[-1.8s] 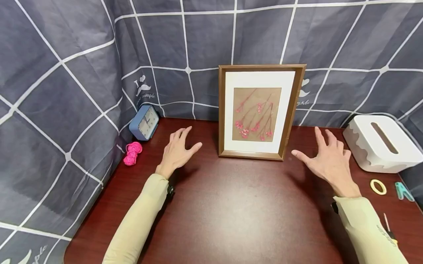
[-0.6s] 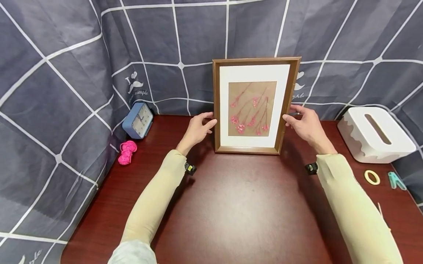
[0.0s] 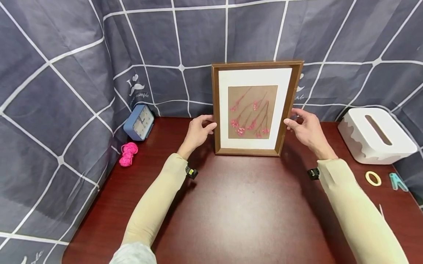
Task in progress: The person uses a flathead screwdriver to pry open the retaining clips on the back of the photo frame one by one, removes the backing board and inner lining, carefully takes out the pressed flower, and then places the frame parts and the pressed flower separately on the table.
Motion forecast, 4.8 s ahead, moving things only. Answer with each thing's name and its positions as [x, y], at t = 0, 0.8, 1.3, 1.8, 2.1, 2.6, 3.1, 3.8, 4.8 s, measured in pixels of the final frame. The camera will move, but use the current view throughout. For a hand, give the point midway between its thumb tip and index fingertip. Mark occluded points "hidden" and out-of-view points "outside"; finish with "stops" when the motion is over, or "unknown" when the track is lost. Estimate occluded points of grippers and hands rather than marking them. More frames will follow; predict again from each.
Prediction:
wooden photo frame: [252, 112] [253, 120] [257, 137] [257, 176] [254, 181] [252, 182] stops
left hand: [218, 122] [215, 123] [211, 135] [214, 165] [214, 175] [216, 180] stops
right hand: [289, 116] [294, 124] [296, 147] unknown

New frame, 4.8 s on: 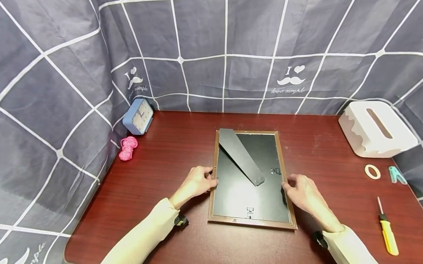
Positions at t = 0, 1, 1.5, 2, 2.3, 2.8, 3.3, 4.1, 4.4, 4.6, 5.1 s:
yellow-handled flathead screwdriver: [385, 223] hidden hidden [366, 202] [327, 187] [266, 178] [238, 178] [237, 177] stops
right hand: [287, 180] [367, 204] unknown

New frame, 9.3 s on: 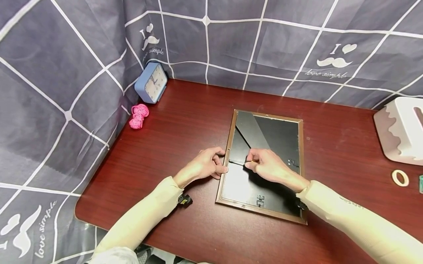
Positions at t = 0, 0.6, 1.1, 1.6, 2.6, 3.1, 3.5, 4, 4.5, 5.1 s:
wooden photo frame: [264, 161] [264, 161] [264, 161] [264, 161] [265, 162] [265, 160] [264, 162] [272, 165] [277, 170] [278, 170]
yellow-handled flathead screwdriver: [252, 165] [251, 165] [254, 165] [267, 164] [288, 167] [288, 167] [289, 166] [289, 164] [286, 159] [271, 150]
left hand: [230, 163] [230, 163] [229, 162] [230, 156] [233, 132] [230, 115] [227, 119] [220, 140] [219, 165] [223, 176]
right hand: [250, 166] [249, 166] [252, 165] [264, 167] [282, 169] [283, 169] [284, 168] [283, 166] [280, 163] [269, 154]

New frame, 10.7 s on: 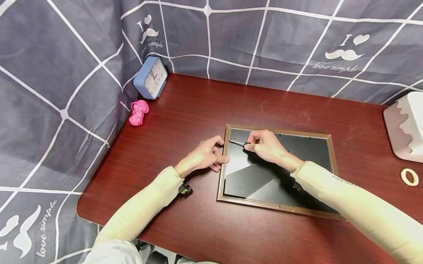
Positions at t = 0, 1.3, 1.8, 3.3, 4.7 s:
wooden photo frame: [280, 169] [280, 169] [279, 169] [278, 181] [274, 166]
yellow-handled flathead screwdriver: [252, 145] [263, 146] [275, 152] [276, 158] [261, 159]
left hand: [229, 153] [229, 138] [250, 128] [232, 166] [237, 164]
right hand: [250, 148] [259, 148] [271, 154] [271, 160] [260, 159]

